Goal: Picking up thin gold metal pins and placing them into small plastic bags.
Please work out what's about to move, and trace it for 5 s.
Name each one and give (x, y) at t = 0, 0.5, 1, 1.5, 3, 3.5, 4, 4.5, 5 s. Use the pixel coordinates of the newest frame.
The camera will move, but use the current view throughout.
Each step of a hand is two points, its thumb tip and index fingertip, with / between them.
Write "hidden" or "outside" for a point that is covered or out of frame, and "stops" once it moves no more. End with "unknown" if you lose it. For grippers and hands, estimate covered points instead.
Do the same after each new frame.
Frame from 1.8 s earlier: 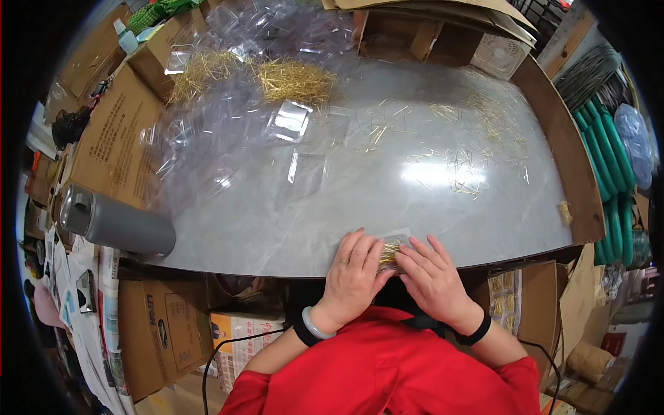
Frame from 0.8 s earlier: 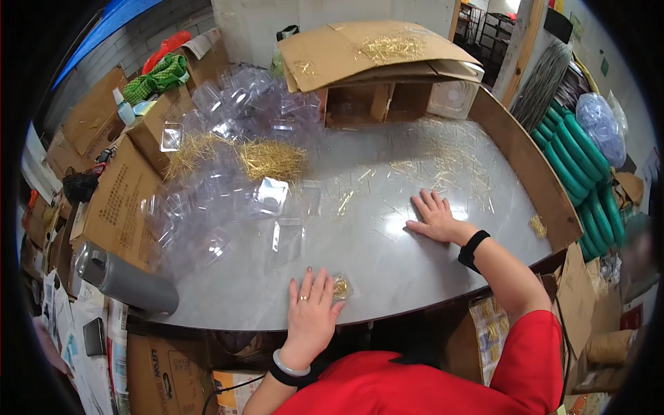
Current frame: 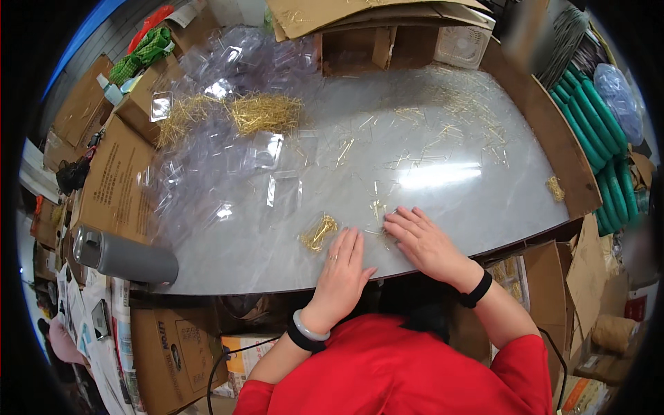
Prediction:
small bunch of thin gold pins: (382, 226) (394, 236) (365, 245) (392, 241) (365, 253) (386, 247) (385, 244) (369, 248) (371, 244)
left hand: (369, 269)/(359, 234) (385, 266)/(372, 215) (362, 261)/(356, 223) (381, 262)/(376, 226) (360, 261)/(356, 234) (373, 264)/(371, 229) (376, 258)/(376, 225) (344, 276)/(336, 272) (361, 258)/(356, 258)
right hand: (398, 250)/(387, 225) (408, 255)/(408, 230) (366, 239)/(367, 217) (407, 253)/(417, 220) (375, 260)/(361, 239) (408, 260)/(405, 229) (395, 249)/(391, 231) (388, 250)/(382, 237) (390, 251)/(384, 237)

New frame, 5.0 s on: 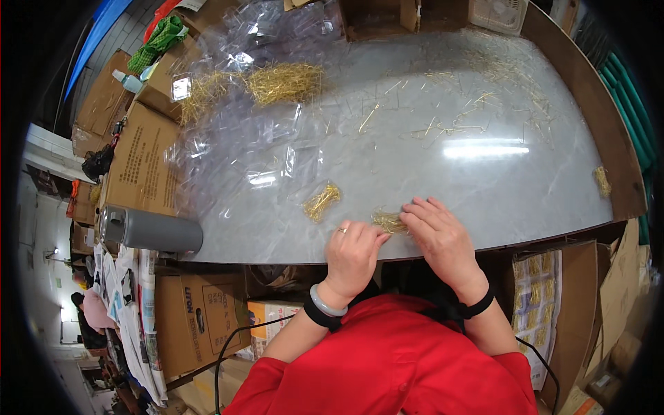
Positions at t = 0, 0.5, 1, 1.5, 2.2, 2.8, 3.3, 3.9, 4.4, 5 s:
small bunch of thin gold pins: (389, 222) (387, 220) (409, 224) (411, 223) (416, 233) (415, 232) (412, 237) (411, 231) (417, 228) (419, 224)
left hand: (382, 235)/(376, 235) (378, 236)/(372, 238) (397, 239)/(400, 205) (395, 234)/(401, 208) (398, 241)/(406, 220) (401, 241)/(405, 220) (399, 243)/(402, 224) (401, 240)/(401, 201) stops
right hand: (414, 231)/(407, 215) (407, 237)/(404, 215) (423, 236)/(426, 198) (415, 249)/(432, 190) (367, 109)/(373, 85) (439, 201)/(439, 165) (458, 196)/(418, 167) (446, 201)/(447, 184) (443, 205)/(444, 196) (476, 136)/(468, 122)

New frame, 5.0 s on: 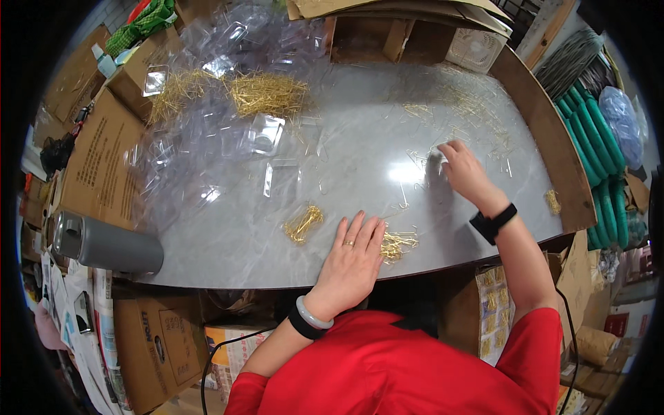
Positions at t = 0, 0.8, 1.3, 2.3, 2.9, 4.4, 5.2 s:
small bunch of thin gold pins: (395, 245) (393, 249) (387, 243) (394, 242) (387, 243) (362, 254) (366, 242)
left hand: (380, 258)/(381, 223) (379, 258)/(381, 224) (377, 259)/(371, 219) (389, 258)/(390, 219) (385, 257)/(385, 221) (359, 270)/(359, 232) (363, 255)/(359, 230)
right hand: (444, 165)/(438, 152) (402, 202)/(387, 194) (415, 225)/(396, 209) (413, 243)/(407, 235) (401, 247)/(397, 209) (383, 259)/(368, 240) (381, 251)/(373, 228)

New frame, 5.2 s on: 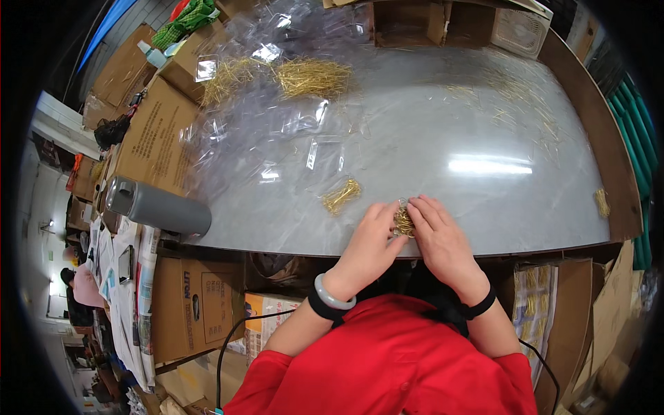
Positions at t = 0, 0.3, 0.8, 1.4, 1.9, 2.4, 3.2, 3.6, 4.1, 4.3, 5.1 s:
small clear plastic tray of gold pins: (341, 195) (341, 195) (339, 228) (390, 273) (377, 281) (390, 255) (392, 228) (405, 231) stops
small bunch of thin gold pins: (403, 221) (404, 220) (403, 224) (396, 232) (377, 279) (393, 252) (393, 228) (406, 231) stops
left hand: (398, 233)/(396, 208) (319, 217)/(322, 220) (324, 247)/(328, 250) (370, 280)/(373, 283) (368, 287)/(369, 288) (372, 248)/(377, 250) (387, 244)/(383, 208) (397, 244)/(397, 207) (396, 243)/(394, 210) stops
right hand: (417, 232)/(410, 207) (417, 233)/(412, 207) (417, 233)/(412, 206) (418, 237)/(400, 216) (398, 290)/(382, 271) (404, 260)/(399, 244) (405, 235)/(401, 212) (418, 253)/(429, 203) (425, 237)/(428, 228) (418, 230)/(422, 221) (421, 242)/(426, 236)

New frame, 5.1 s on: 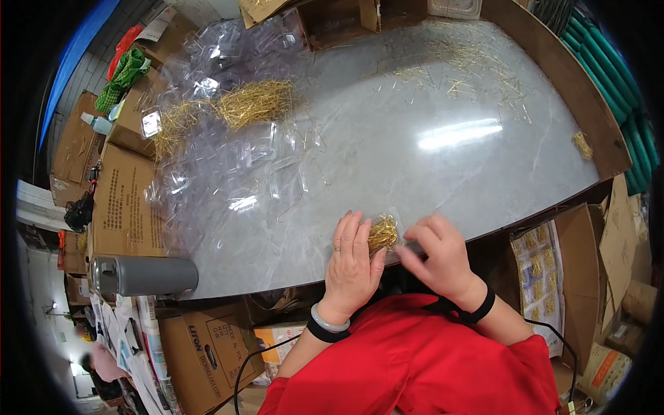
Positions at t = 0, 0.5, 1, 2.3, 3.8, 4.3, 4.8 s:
small clear plastic tray of gold pins: (382, 234) (383, 234) (380, 235) (388, 221) (393, 225) (393, 228) (392, 232)
small bunch of thin gold pins: (382, 233) (383, 233) (380, 234) (388, 221) (393, 224) (393, 227) (392, 232)
left hand: (380, 250)/(366, 220) (381, 249)/(369, 222) (381, 249)/(366, 221) (375, 249)/(351, 220) (399, 247)/(383, 213) (399, 247)/(383, 213) (399, 248)/(376, 211)
right hand: (405, 243)/(409, 236) (406, 250)/(405, 232) (388, 257)/(391, 215) (414, 237)/(417, 222) (405, 200)/(405, 193) (403, 212)/(405, 208) (390, 217)/(390, 202)

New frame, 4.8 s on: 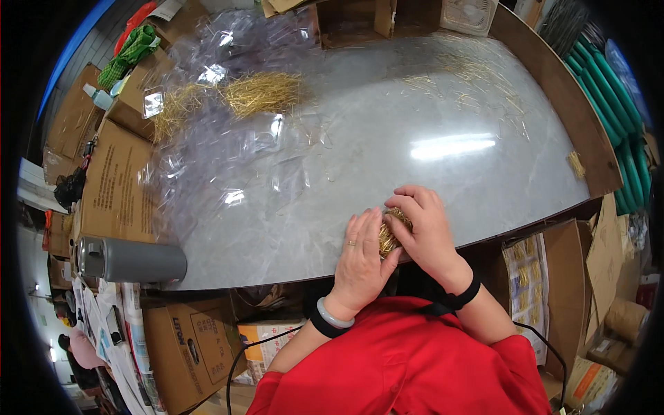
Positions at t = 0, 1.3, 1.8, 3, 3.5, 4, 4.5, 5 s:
small clear plastic tray of gold pins: (391, 232) (383, 238) (386, 231) (402, 216) (403, 215) stops
small bunch of thin gold pins: (391, 232) (383, 236) (386, 231) (402, 215) (403, 214) stops
left hand: (397, 249)/(379, 211) (362, 258)/(332, 196) (367, 253)/(349, 202) (386, 229)/(385, 198) (396, 235)/(389, 202) (401, 235)/(391, 198) stops
right hand: (390, 218)/(391, 204) (377, 258)/(379, 223) (383, 250)/(386, 206) (411, 239)/(417, 189) (409, 219)/(408, 186) (424, 198)/(421, 184) (417, 203)/(415, 196) (430, 207)/(426, 189)

